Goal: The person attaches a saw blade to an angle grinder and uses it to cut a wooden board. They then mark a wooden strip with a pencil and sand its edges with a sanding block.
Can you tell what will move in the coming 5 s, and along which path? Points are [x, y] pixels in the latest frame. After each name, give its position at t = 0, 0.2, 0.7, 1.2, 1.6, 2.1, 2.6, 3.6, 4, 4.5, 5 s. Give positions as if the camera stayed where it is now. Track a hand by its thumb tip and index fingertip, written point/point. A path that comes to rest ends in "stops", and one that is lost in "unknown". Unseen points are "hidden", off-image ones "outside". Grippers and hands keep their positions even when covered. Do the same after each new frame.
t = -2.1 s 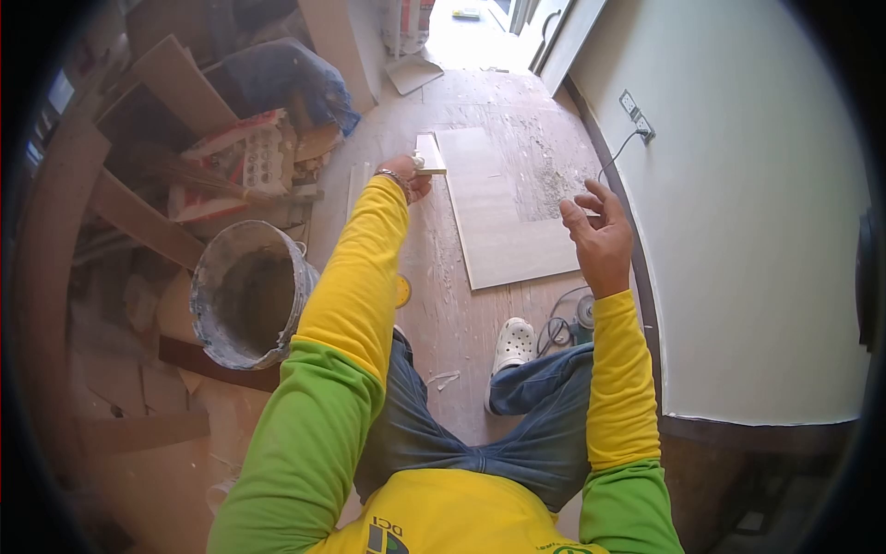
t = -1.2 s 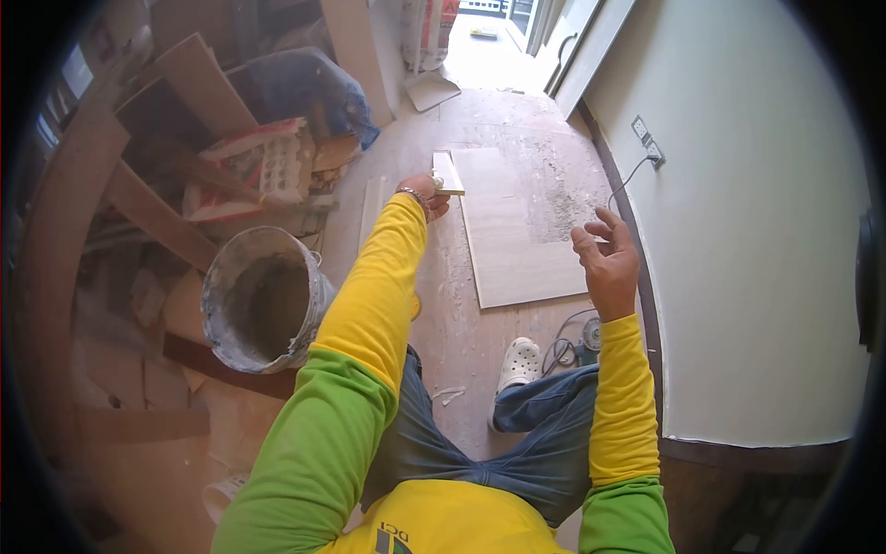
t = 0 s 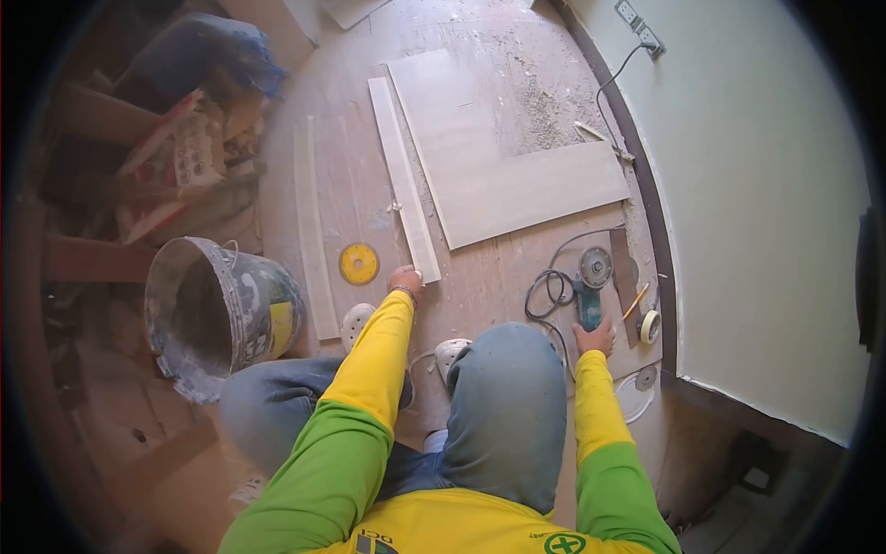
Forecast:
teal angle grinder: [591, 295] [590, 294] [523, 301] [433, 269] [421, 248] [425, 250] [434, 252] [425, 266] [425, 264] [426, 272] [430, 281]
left hand: [416, 268]/[415, 263] [424, 270]/[423, 265] [467, 297]/[468, 288] [421, 301]/[433, 294] [436, 339]/[416, 293] [433, 333]/[412, 295] [441, 329]/[422, 298] [412, 293]/[419, 275] stops
right hand: [578, 323]/[610, 311] [575, 325]/[604, 313] [514, 340]/[532, 310] [434, 312]/[449, 280] [411, 281]/[423, 266] [415, 284]/[432, 263] [427, 281]/[440, 265] [424, 299]/[445, 271] [423, 296]/[446, 269] [423, 305]/[444, 275] [427, 316]/[448, 286]

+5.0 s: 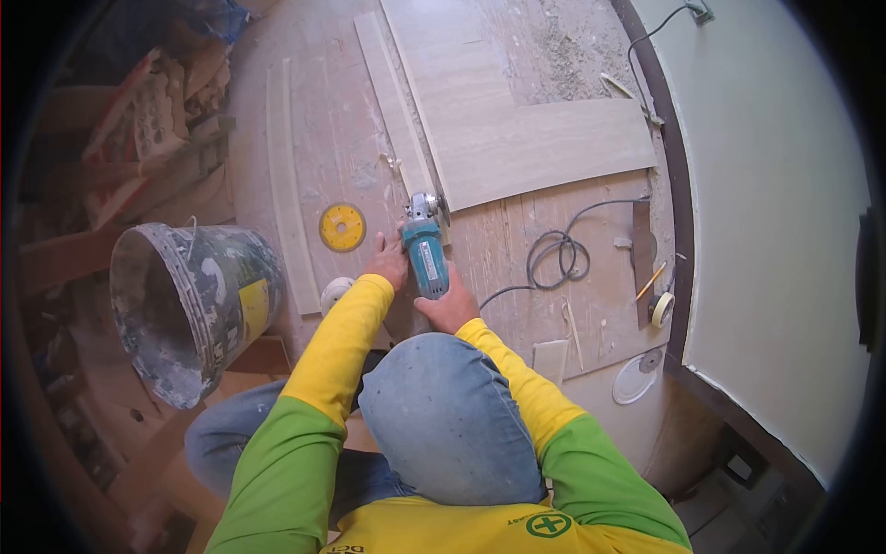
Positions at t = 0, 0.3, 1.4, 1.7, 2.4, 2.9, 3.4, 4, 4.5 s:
teal angle grinder: [425, 251] [428, 260] [430, 268] [432, 274] [432, 275] [433, 279] [433, 279] [461, 281] [593, 283]
right hand: [421, 296]/[446, 260] [422, 303]/[448, 265] [427, 314]/[452, 276] [427, 318]/[454, 279] [428, 320]/[456, 280] [428, 325]/[456, 285] [427, 326]/[456, 286] [449, 328]/[474, 289] [570, 318]/[608, 296]

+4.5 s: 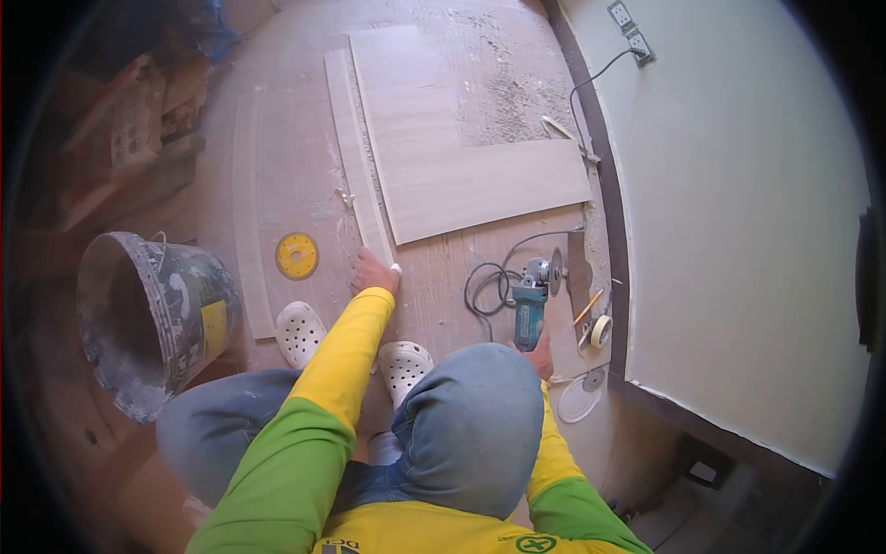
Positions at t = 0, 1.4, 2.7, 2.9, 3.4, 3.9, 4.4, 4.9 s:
long narrow pale wood-look strip: [357, 166] [317, 225] [266, 177] [287, 132] [335, 152] [317, 178] [354, 180] [320, 211]
teal angle grinder: [530, 307] [554, 334] [572, 419] [577, 454] hidden hidden hidden hidden
left hand: [394, 264]/[364, 253] [290, 330]/[313, 327] [285, 402]/[304, 378] [304, 404]/[316, 369] [261, 301]/[222, 237] [231, 311]/[247, 297] [195, 327]/[206, 314] [219, 304]/[218, 280]
right hand: [509, 341]/[545, 319] [529, 381]/[553, 350] [274, 162]/[294, 159] [267, 150]/[281, 133] [304, 206]/[307, 173] [285, 231]/[289, 199] [326, 203]/[340, 183] [279, 249]/[290, 223]

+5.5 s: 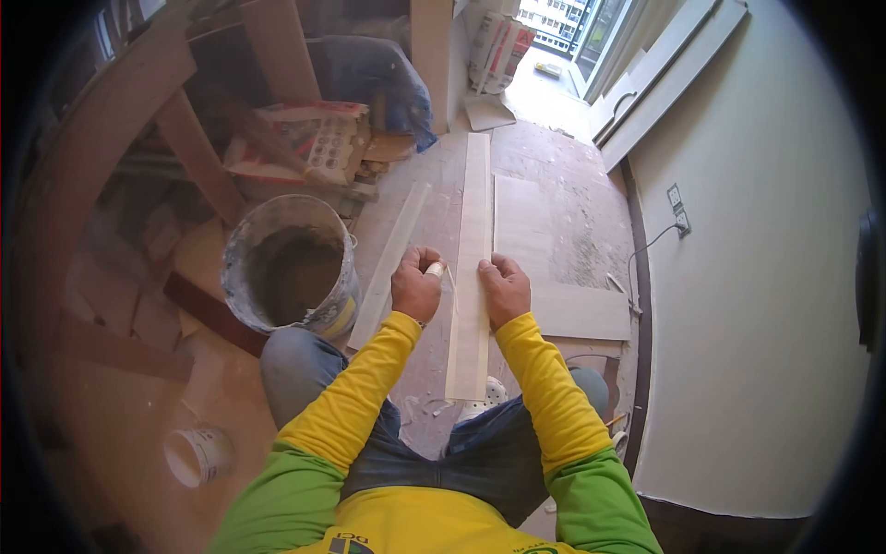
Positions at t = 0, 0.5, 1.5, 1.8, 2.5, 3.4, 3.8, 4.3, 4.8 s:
long narrow pale wood-look strip: [475, 265] [563, 252] [512, 248] [430, 182] [411, 262] [428, 292] [429, 292] [425, 278] [422, 266]
long strip of masking tape: [450, 278] [366, 243] hidden hidden hidden [460, 370] stops
left hand: [440, 260]/[436, 254] [298, 215]/[292, 203] [461, 289]/[450, 264] [437, 242]/[424, 226] [407, 243]/[414, 245] [421, 250]/[428, 257] [422, 251]/[427, 256] [425, 254]/[428, 249] [429, 257]/[417, 245]
right hand: [484, 257]/[483, 253] [580, 244]/[574, 248] [523, 252]/[521, 246] [454, 280]/[452, 261] [440, 286]/[436, 270] [439, 289]/[431, 282] [441, 288]/[431, 283] [438, 289]/[432, 286] [428, 309]/[430, 282]

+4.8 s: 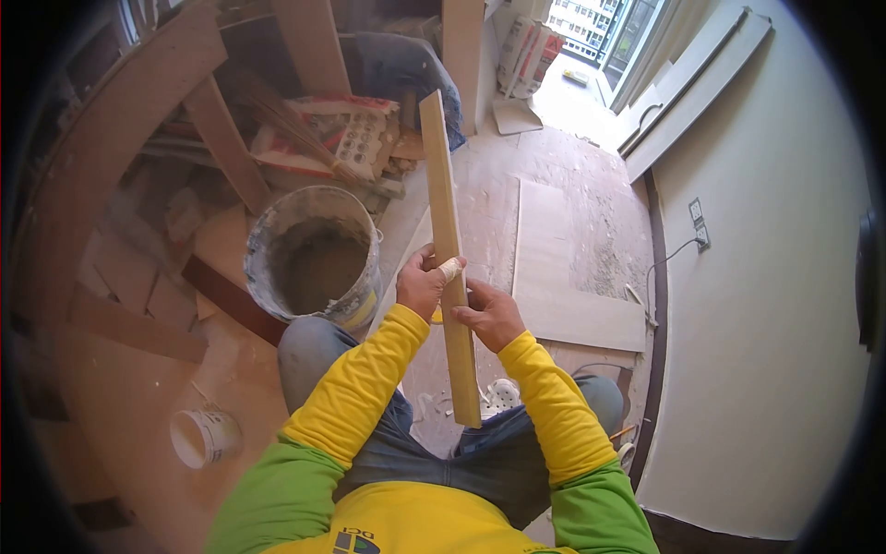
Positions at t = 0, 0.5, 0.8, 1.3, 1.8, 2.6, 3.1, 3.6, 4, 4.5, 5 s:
long narrow pale wood-look strip: [450, 263] [429, 250] [425, 255] [445, 248] [447, 244] [444, 238] [442, 263] [446, 267] [441, 265] [446, 263] [459, 265]
left hand: [458, 255]/[445, 243] [446, 251]/[442, 251] [442, 249]/[440, 255] [458, 256]/[454, 256] [464, 256]/[462, 249] [414, 224]/[416, 209] [436, 250]/[430, 240] [438, 257]/[433, 248] [422, 248]/[418, 237] [396, 227]/[395, 214] [411, 248]/[409, 229]
right hand: [454, 306]/[456, 279] [487, 286]/[481, 266] [484, 278]/[484, 261] [492, 271]/[505, 263] [501, 269]/[515, 259] [523, 263]/[537, 248] [590, 309]/[608, 292] [599, 438]/[589, 414] [618, 425]/[616, 424] [626, 437]/[625, 445] [615, 434]/[615, 441]

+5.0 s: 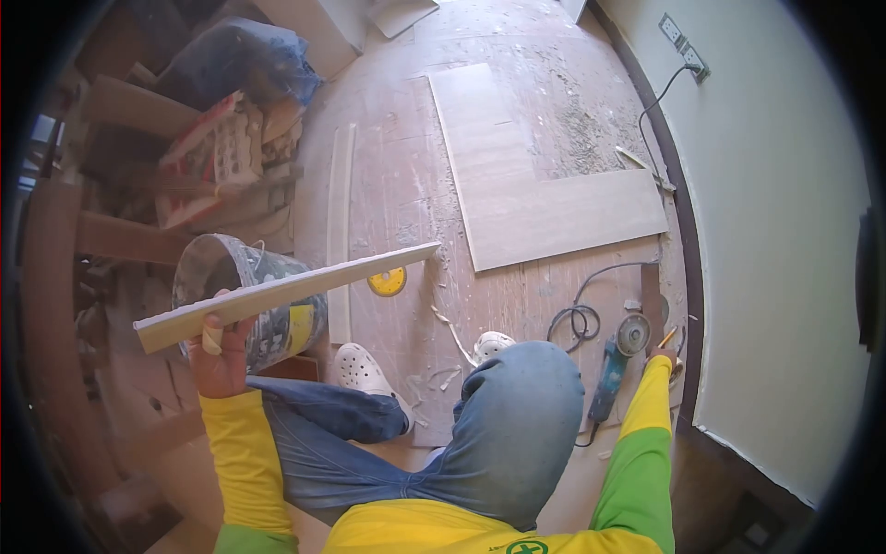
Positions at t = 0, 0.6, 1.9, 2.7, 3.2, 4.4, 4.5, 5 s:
long narrow pale wood-look strip: [293, 287] [297, 385] [298, 462] [301, 466] [296, 461] [355, 358] stops
yellow pencil: [664, 341] [739, 208] [544, 175] [535, 180] [517, 178] [468, 233] stops
left hand: [211, 322]/[203, 298] [235, 466]/[235, 425] [389, 509]/[276, 468] [393, 510]/[274, 468] [362, 515]/[284, 478] [327, 491]/[303, 475] stops
right hand: [657, 345]/[659, 353] [704, 210]/[704, 200] [522, 205]/[538, 207] [517, 209]/[532, 210] [489, 209]/[503, 207] [442, 231]/[439, 233] stops

